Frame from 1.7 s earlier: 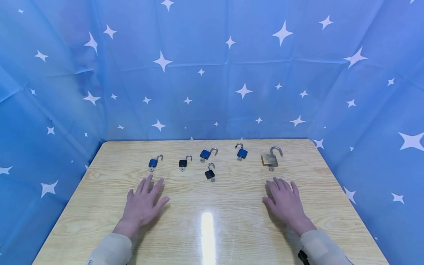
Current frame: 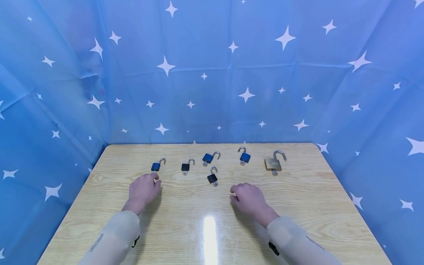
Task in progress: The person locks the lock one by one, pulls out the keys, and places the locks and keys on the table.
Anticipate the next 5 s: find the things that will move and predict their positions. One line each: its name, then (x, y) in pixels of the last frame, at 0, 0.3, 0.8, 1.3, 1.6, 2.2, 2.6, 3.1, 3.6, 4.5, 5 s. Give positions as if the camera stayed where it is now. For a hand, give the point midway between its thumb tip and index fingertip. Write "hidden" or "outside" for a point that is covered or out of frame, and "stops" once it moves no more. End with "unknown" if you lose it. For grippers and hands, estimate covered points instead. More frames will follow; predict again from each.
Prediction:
small blue padlock: (156, 167) (156, 167) (156, 167) (157, 164) (156, 165) (158, 166) (162, 167) (173, 169) (189, 178) (215, 190) (218, 193)
small silver key: (154, 172) hidden hidden hidden hidden hidden (162, 175) (174, 177) (189, 186) (214, 199) (217, 202)
left hand: (164, 180) (161, 173) (158, 166) (160, 167) (159, 167) (163, 171) (167, 169) (177, 169) (193, 178) (219, 191) (223, 194)
right hand: (238, 197) (228, 197) (214, 198) (213, 198) (214, 199) (217, 200) (217, 204) (218, 202) (224, 198) (233, 184) (231, 180)

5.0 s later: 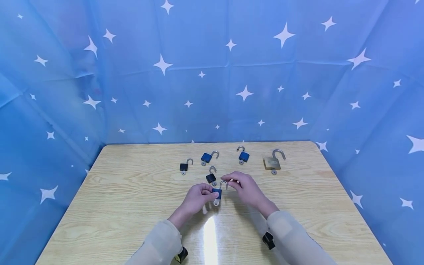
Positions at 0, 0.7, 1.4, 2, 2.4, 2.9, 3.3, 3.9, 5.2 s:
right hand: (230, 180) (226, 185) (226, 184) (225, 186) (226, 189) (227, 191) (225, 190) (231, 191) (223, 198)

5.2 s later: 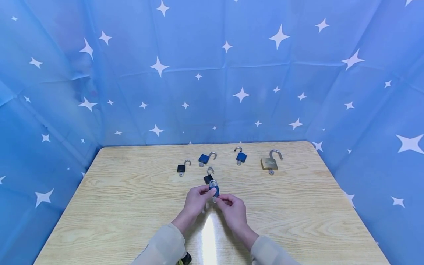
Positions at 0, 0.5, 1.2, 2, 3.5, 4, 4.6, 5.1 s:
small blue padlock: (214, 191) (213, 191) (213, 190) (214, 191) (202, 193) (192, 194) (184, 195) (182, 195)
small silver key: (215, 199) (215, 200) (214, 200) (215, 202) (208, 214) (199, 216) (191, 217) (188, 216)
left hand: (221, 189) (220, 190) (220, 190) (221, 191) (208, 192) (198, 197) (190, 195) (187, 195)
right hand: (221, 199) (220, 200) (221, 201) (222, 203) (214, 219) (206, 221) (199, 221) (196, 221)

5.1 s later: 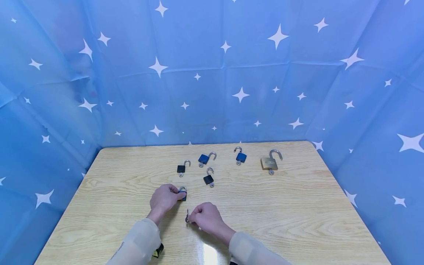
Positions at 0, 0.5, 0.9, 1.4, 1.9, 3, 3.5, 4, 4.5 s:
small silver key: (187, 216) (183, 215) (180, 212) stops
left hand: (187, 195) (186, 194) (180, 189) (179, 190) (179, 190) (183, 172) stops
right hand: (195, 221) (191, 219) (189, 215) (189, 214) (191, 214) (221, 195) (239, 193) (247, 194) (247, 197)

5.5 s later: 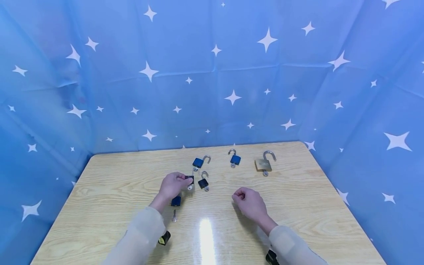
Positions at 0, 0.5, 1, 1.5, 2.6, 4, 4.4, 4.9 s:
small black padlock: (189, 180) (201, 188) (205, 194) (208, 196) (210, 198) stops
small silver key: (189, 188) (201, 196) (205, 203) (208, 205) (210, 207) (211, 210) stops
left hand: (194, 180) (207, 188) (211, 194) (214, 196) (216, 198) (218, 199) stops
right hand: (239, 198) (236, 196) (228, 187) (223, 184) (215, 185) (216, 192) stops

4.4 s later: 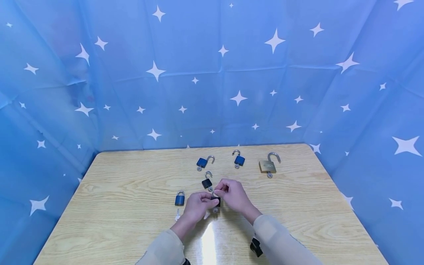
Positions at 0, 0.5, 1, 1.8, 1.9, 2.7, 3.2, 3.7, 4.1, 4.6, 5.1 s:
small black padlock: (216, 202) (216, 202) (213, 199) (211, 195) (211, 195) (212, 196) (211, 196) (210, 194) (205, 191) (197, 193) (197, 197)
small silver key: (215, 211) (215, 211) (213, 208) (212, 203) (213, 203) (212, 204) (211, 205) (210, 208) (209, 211) (208, 211) (207, 215)
left hand: (223, 200) (222, 201) (220, 200) (217, 194) (217, 194) (216, 194) (216, 194) (215, 192) (210, 190) (203, 191) (202, 199)
right hand: (221, 193) (220, 192) (226, 191) (218, 205) (218, 204) (218, 204) (217, 207) (214, 212) (215, 215) (214, 216) (212, 218)

